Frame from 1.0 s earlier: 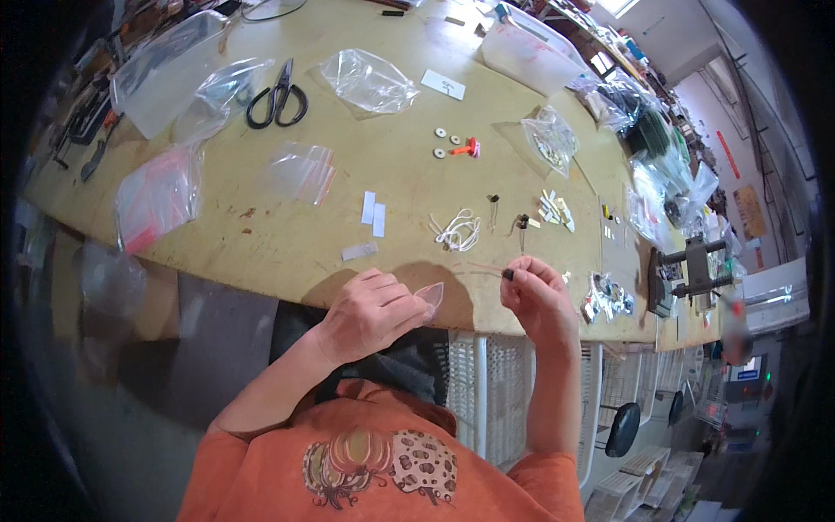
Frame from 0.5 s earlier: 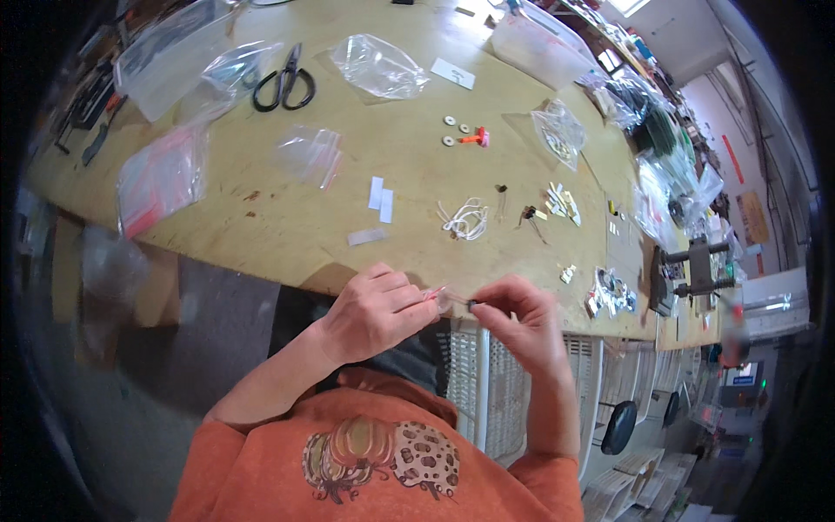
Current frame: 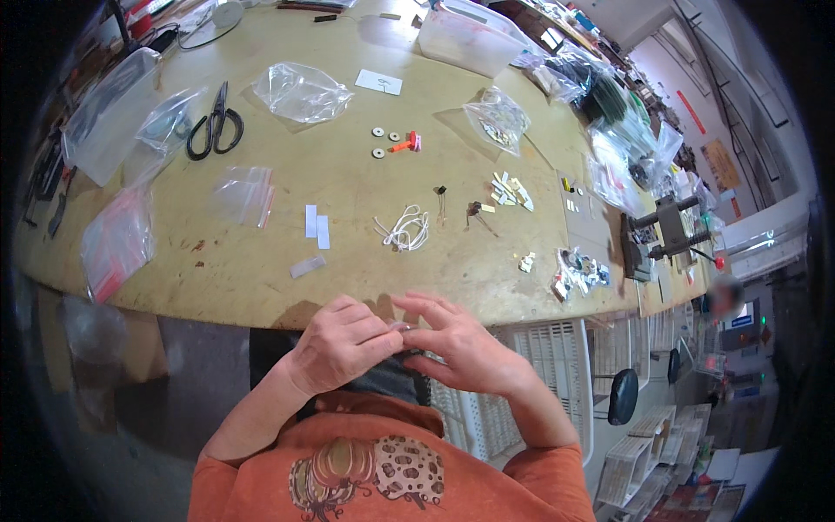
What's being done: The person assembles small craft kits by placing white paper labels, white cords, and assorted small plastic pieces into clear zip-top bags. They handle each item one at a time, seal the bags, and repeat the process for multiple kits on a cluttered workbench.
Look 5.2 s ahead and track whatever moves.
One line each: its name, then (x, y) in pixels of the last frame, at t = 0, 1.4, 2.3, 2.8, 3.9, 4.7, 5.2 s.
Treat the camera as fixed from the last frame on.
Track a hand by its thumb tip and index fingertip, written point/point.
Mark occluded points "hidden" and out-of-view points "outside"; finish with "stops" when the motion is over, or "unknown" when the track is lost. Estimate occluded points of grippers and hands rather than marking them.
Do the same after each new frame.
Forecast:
small clear zip-top bag: (402, 334) (401, 314) (408, 336) (403, 330) (379, 341) (375, 347) (409, 353)
black component with wire leads: hidden (405, 306) (403, 333) (399, 327) hidden hidden hidden
tiny white plastic piece: hidden hidden hidden (524, 258) (391, 324) hidden hidden
left hand: (392, 344)/(393, 340) (394, 326)/(389, 322) (386, 347)/(382, 343) (381, 338)/(376, 334) (386, 347)/(382, 341) (369, 323)/(369, 310) (378, 339)/(372, 339)
right hand: (416, 356)/(398, 332) (492, 214)/(495, 209) (445, 332)/(439, 319) (528, 257)/(527, 252) (403, 343)/(397, 330) (403, 328)/(402, 324) (396, 336)/(393, 334)

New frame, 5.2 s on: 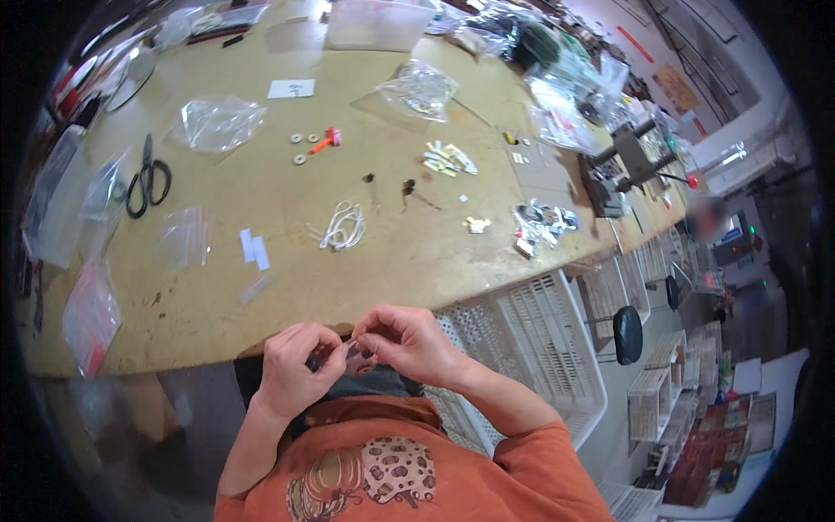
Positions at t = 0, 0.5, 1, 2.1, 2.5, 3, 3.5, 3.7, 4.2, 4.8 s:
small clear zip-top bag: (360, 356) (363, 358) (361, 343) (529, 236) (518, 227) (521, 237) stops
small clear zip-top bag: hidden hidden hidden hidden hidden hidden (195, 236) (194, 250) (247, 312) (298, 347)
left hand: (340, 345)/(333, 347) (338, 344)/(336, 347) (346, 352)/(344, 344) (284, 334)/(288, 323) (288, 335)/(289, 331) (221, 315)/(217, 317) (196, 260)/(188, 249) (189, 269)/(186, 268) (223, 322)/(218, 324) (302, 364)/(287, 351)
right hand: (359, 338)/(355, 336) (382, 324)/(379, 325) (390, 320)/(387, 321) (532, 241)/(534, 239) (519, 243)/(520, 239) (393, 310)/(390, 304) (342, 321)/(335, 316) (340, 319)/(333, 315) (299, 334)/(292, 331) (296, 349)/(300, 355)

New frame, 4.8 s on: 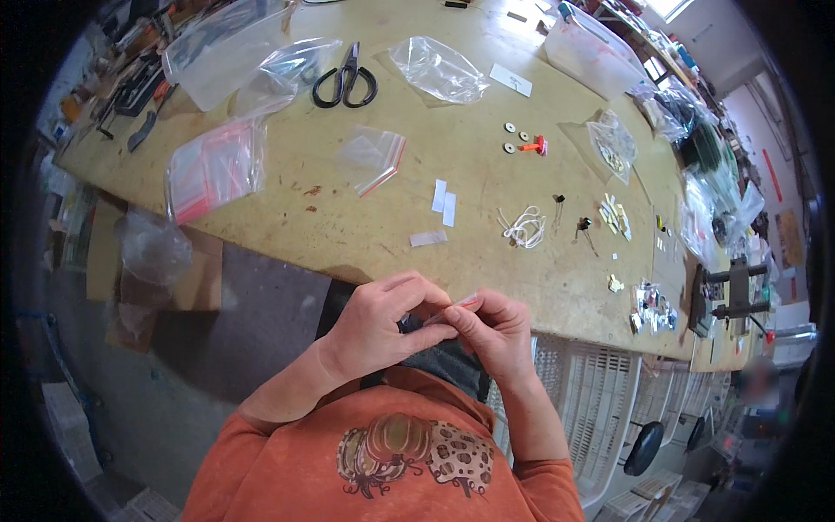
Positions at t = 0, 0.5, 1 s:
small clear zip-top bag: (451, 309) (448, 313) (411, 276)
left hand: (446, 325)/(443, 308) (424, 304)/(424, 304) (400, 296)/(392, 295)
right hand: (448, 310)/(445, 317) (440, 317)/(441, 329) (441, 277)/(443, 278)

